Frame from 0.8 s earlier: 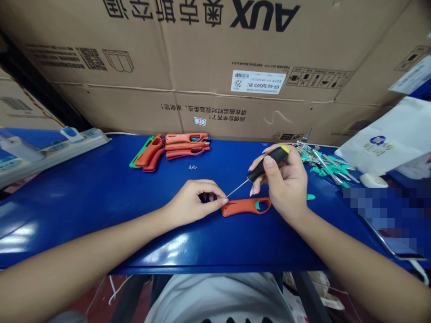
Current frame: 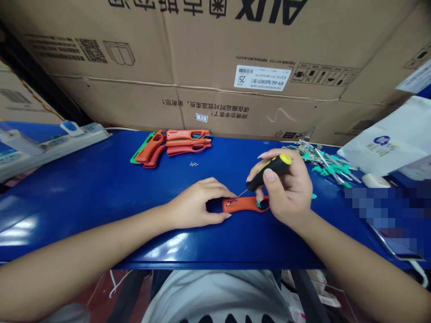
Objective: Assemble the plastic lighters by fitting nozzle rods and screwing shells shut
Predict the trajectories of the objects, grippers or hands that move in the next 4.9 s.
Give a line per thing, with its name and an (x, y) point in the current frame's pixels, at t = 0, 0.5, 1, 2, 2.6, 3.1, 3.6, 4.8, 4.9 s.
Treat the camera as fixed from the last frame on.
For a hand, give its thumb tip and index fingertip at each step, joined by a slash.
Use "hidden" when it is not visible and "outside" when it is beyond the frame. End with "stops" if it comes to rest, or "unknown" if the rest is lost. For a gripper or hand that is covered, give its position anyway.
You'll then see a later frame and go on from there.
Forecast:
black and yellow screwdriver: (261, 177) (257, 179) (253, 179) (246, 177) (248, 182) (244, 180) (250, 181) (245, 185) (251, 188)
left hand: (231, 216)/(239, 201) (230, 216)/(239, 203) (229, 216)/(239, 204) (230, 216)/(241, 203) (230, 217)/(239, 204) (228, 216)/(240, 205) (231, 217)/(242, 206) (229, 215)/(233, 210) (230, 215)/(235, 210)
right hand: (264, 173)/(263, 160) (255, 179)/(254, 165) (247, 184)/(253, 153) (249, 184)/(242, 145) (251, 184)/(243, 152) (250, 184)/(239, 154) (248, 184)/(241, 155) (246, 193)/(241, 157) (240, 193)/(241, 167)

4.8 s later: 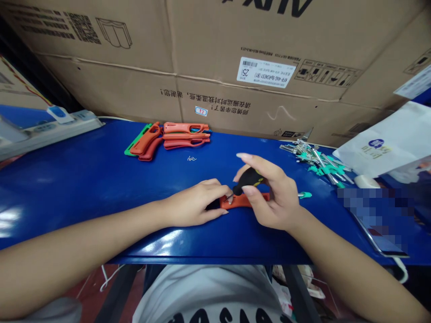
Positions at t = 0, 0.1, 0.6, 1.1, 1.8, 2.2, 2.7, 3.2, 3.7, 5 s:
black and yellow screwdriver: (246, 181) hidden (248, 181) (250, 174) (249, 175) (247, 180) (245, 177) (248, 177) (245, 177) (266, 176)
right hand: (246, 189)/(244, 152) (240, 190)/(244, 162) (260, 185)/(243, 153) (247, 178)/(248, 155) (244, 180)/(241, 157) (245, 184)/(236, 158) (244, 181)/(241, 153) (243, 182)/(241, 156) (246, 179)/(241, 155) (239, 181)/(246, 161)

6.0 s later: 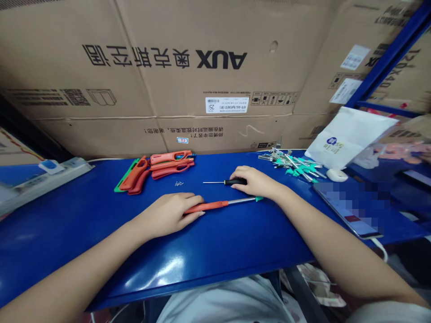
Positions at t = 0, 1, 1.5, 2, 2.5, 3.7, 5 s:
black and yellow screwdriver: (230, 182) (223, 182) (223, 182) (223, 182) (223, 182) (223, 182) (240, 167)
assembled orange lighter with green trigger: (211, 205) (204, 200) (205, 200) (207, 204) (209, 201) (210, 160) (217, 158)
orange lighter shell half: (134, 175) (134, 175) (134, 175) (134, 175) (134, 175) (134, 175) (136, 161)
left hand: (203, 212)/(202, 210) (206, 209)/(204, 207) (202, 207)/(206, 202) (202, 207)/(208, 196) (206, 209)/(207, 197) (201, 207)/(197, 214) (138, 167)/(134, 167)
right hand: (232, 186)/(229, 183) (224, 201)/(227, 203) (225, 198)/(226, 197) (217, 209)/(210, 200) (214, 208)/(215, 198) (213, 161)/(210, 154) (246, 172)/(240, 168)

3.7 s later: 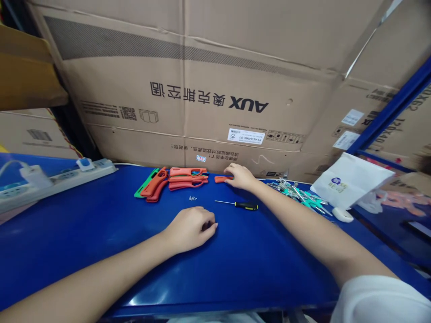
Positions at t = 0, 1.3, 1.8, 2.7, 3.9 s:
black and yellow screwdriver: (241, 205) (253, 191) (264, 195) (283, 201) (283, 201)
orange lighter shell half: (154, 183) (162, 171) (232, 222) (225, 221) (235, 232)
orange lighter shell half: hidden hidden (238, 224) (229, 222) (224, 209)
left hand: (214, 224)/(209, 231) (164, 176)/(158, 175) (221, 226)/(230, 215) (218, 226)/(223, 218) (220, 236)/(232, 228)
right hand: (226, 181)/(224, 175) (256, 197)/(250, 191) (269, 196)/(264, 188) (233, 231)/(235, 219) (299, 197)/(298, 196)

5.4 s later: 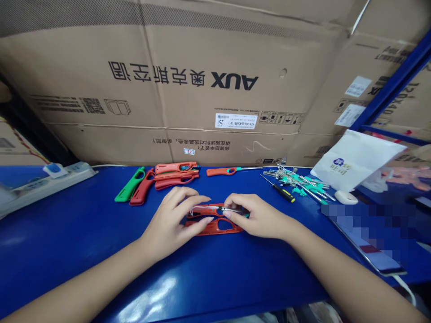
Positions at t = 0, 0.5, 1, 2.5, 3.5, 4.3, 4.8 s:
metal nozzle rod with wires: (228, 209) (222, 219) (220, 223) (230, 223) (242, 218) (242, 211) (243, 216)
left hand: (206, 216)/(208, 202) (209, 221)/(216, 217) (212, 225)/(215, 225) (218, 243)/(227, 232) (211, 230)/(219, 220) (209, 238)/(220, 217) (209, 241)/(220, 219)
right hand: (224, 216)/(225, 215) (222, 223)/(222, 223) (222, 223)/(221, 223) (225, 228)/(238, 229) (240, 223)/(247, 219) (241, 214)/(246, 211) (241, 219)/(246, 217)

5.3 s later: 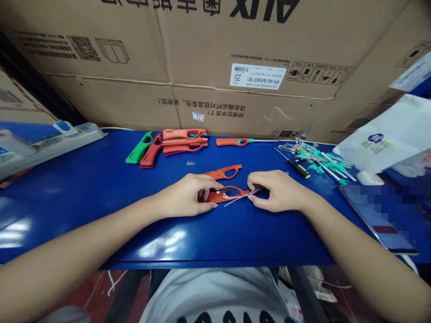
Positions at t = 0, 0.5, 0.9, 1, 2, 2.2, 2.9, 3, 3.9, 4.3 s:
left hand: (215, 204)/(227, 192) (211, 202)/(228, 192) (212, 201)/(226, 198) (213, 201)/(227, 197) (215, 200)/(229, 197) (215, 201)/(230, 198) (217, 202)/(231, 198) (217, 201)/(230, 198) (216, 201)/(229, 202) (217, 201)/(231, 202)
right hand: (252, 196)/(257, 194) (249, 194)/(255, 193) (248, 193)/(254, 194) (250, 189)/(256, 194) (251, 192)/(253, 197) (250, 193)/(254, 197) (245, 196)/(251, 198) (245, 196)/(251, 198) (247, 205)/(245, 208) (237, 198)/(243, 202)

